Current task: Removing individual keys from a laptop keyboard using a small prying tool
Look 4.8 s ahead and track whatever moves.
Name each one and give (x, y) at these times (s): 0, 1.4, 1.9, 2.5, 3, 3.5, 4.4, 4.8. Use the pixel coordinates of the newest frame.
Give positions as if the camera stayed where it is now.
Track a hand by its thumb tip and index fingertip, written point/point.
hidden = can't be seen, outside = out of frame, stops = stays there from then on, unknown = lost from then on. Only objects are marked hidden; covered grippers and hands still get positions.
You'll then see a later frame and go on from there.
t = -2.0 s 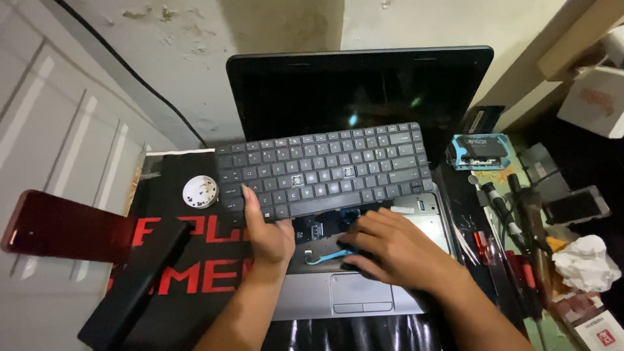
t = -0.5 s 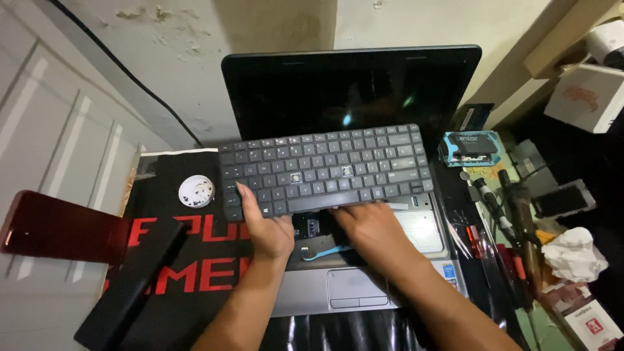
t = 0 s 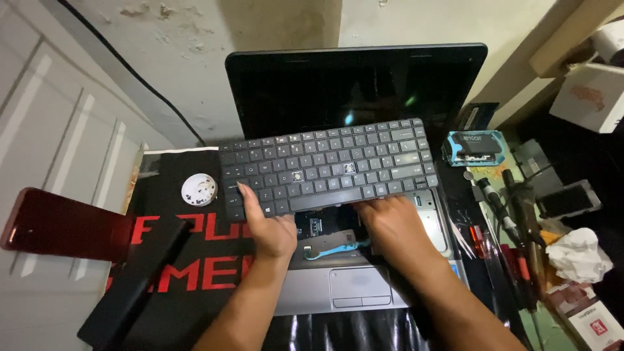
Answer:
black laptop keyboard: (329, 171) (329, 170) (333, 174) (341, 185) (349, 182) (345, 194) stops
left hand: (239, 200)/(245, 182) (239, 188)/(246, 168) (250, 184)/(254, 177) (280, 170)/(309, 171) (269, 169)/(302, 184) (277, 193)/(259, 188) (347, 212)/(362, 216) (352, 214)/(364, 221)
right hand: (362, 219)/(360, 215) (350, 218)/(343, 213) (358, 224)/(360, 213) (386, 203)/(379, 199) (372, 215)/(370, 212) (370, 218)/(371, 220) (361, 231)/(377, 200) (361, 226)/(378, 197)

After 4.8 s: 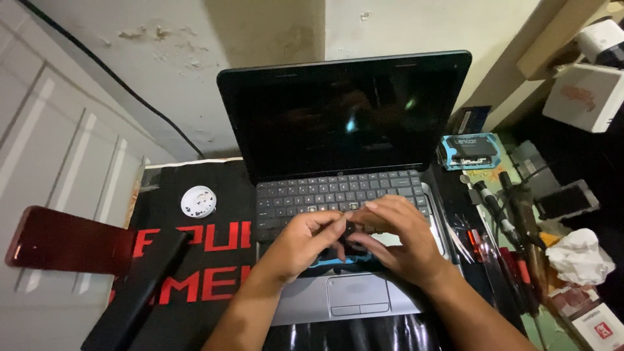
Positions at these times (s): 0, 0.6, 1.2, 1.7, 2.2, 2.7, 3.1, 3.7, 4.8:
blue toothbrush: (347, 259) (344, 257) (401, 191) (412, 189) (401, 188) (397, 186) (392, 192) (385, 193) (390, 189)
small black keycap: (348, 228) (273, 178) (327, 204) (335, 205) (333, 200) (331, 200) (333, 205) (343, 213) (343, 211)
left hand: (343, 221)/(356, 228) (267, 183)/(276, 163) (320, 199)/(335, 196) (329, 204)/(341, 196) (326, 203)/(332, 191) (326, 201)/(330, 196) (328, 203)/(331, 199) (342, 214)/(343, 209) (339, 211)/(341, 206)
right hand: (352, 233)/(366, 204) (348, 264)/(343, 254) (403, 195)/(396, 173) (408, 188)/(394, 181) (399, 188)/(397, 179) (399, 185)/(405, 175) (392, 192)/(396, 175) (381, 201)/(393, 157) (387, 194)/(402, 158)

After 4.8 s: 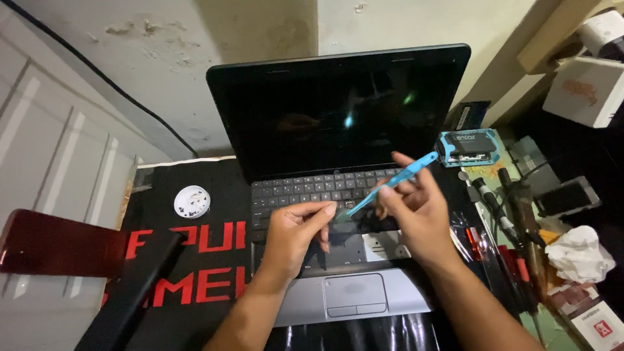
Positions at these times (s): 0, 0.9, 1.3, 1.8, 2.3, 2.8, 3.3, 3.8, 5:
blue toothbrush: (387, 186) (389, 185) (403, 176) (407, 173) (397, 181) (390, 183) (383, 190) stops
right hand: (383, 192)/(399, 155) (386, 190)/(400, 154) (402, 177)/(415, 147) (404, 177)/(420, 147) (393, 184)/(407, 151) (388, 187)/(400, 156) (379, 193)/(391, 160) stops

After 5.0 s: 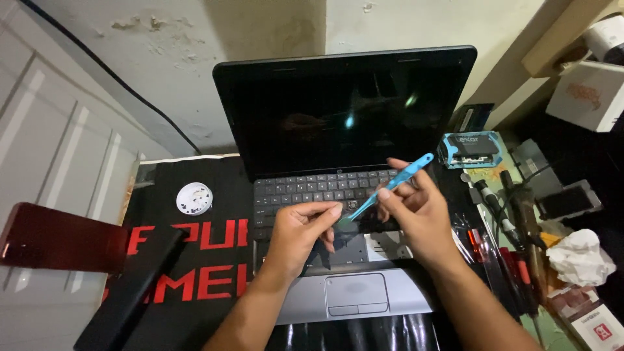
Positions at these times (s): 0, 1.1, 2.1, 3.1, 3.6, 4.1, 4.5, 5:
blue toothbrush: (386, 189) (395, 182) (413, 174) (392, 188) (388, 190) (401, 181) (397, 183) (394, 184)
left hand: (341, 211)/(341, 205) (341, 211)/(341, 205) (333, 204)/(341, 199) (343, 213)/(343, 205) (343, 211)/(344, 205) (340, 212)/(336, 188) stops
right hand: (382, 196)/(393, 160) (394, 185)/(404, 155) (413, 174)/(428, 149) (386, 194)/(398, 158) (384, 194)/(396, 159) (395, 185)/(407, 154) stops

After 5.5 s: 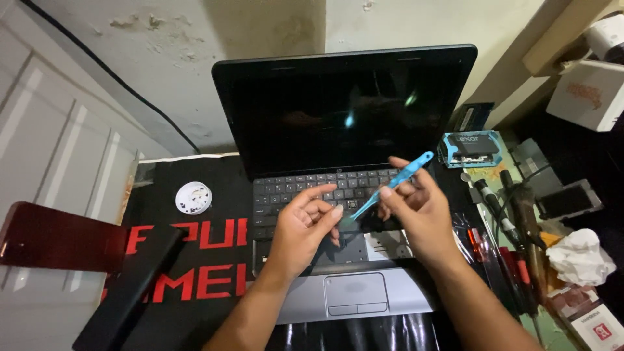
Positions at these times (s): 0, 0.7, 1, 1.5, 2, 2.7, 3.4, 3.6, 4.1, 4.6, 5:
blue toothbrush: (386, 189) (393, 183) (385, 190) (392, 184) (410, 172) (409, 174) (405, 176) (403, 178) (387, 188) (396, 182) (402, 178)
small black keycap: (345, 210) (345, 210) (345, 209) (345, 209) (343, 205) (338, 199) (341, 204) (340, 206) stops
left hand: (340, 212)/(336, 187) (340, 211)/(336, 187) (340, 211)/(336, 186) (339, 210)/(337, 187) (339, 211)/(341, 199) (332, 204)/(336, 200) (336, 205)/(335, 196) (335, 206)/(335, 199) (337, 208)/(330, 183) stops
right hand: (384, 193)/(394, 158) (393, 185)/(403, 154) (380, 194)/(390, 159) (389, 187)/(400, 156) (409, 173)/(422, 148) (407, 174)/(421, 148) (404, 176)/(417, 147) (402, 179)/(414, 148) (384, 191)/(395, 159) (394, 185)/(405, 154) (396, 183)/(408, 152)

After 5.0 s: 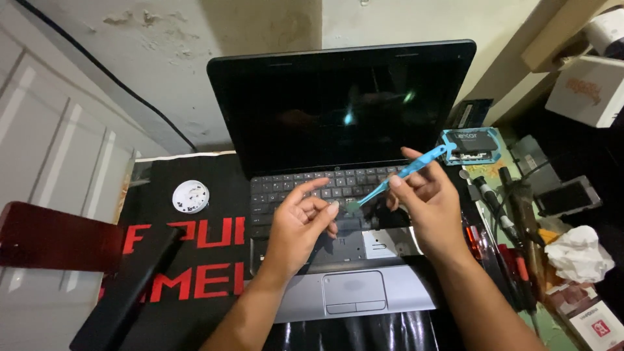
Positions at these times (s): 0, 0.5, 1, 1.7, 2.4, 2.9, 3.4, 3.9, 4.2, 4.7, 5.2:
blue toothbrush: (400, 175) (393, 180) (385, 186) (392, 180) (389, 182) (393, 180) (413, 169) (403, 174) (397, 178) (397, 178) (380, 190)
left hand: (335, 208)/(327, 180) (334, 207)/(326, 180) (334, 207)/(325, 179) (333, 207)/(324, 179) (334, 207)/(325, 179) (334, 208)/(329, 185) (337, 210)/(338, 196) (328, 201)/(336, 193) (336, 208)/(338, 200) (339, 209)/(342, 203) (336, 208)/(327, 178)
right hand: (394, 181)/(406, 149) (392, 182)/(403, 152) (381, 191)/(392, 158) (390, 183)/(401, 151) (385, 187)/(396, 154) (390, 183)/(404, 152) (409, 170)/(423, 144) (400, 176)/(414, 145) (394, 183)/(405, 149) (391, 182)/(402, 151) (375, 196)/(386, 159)

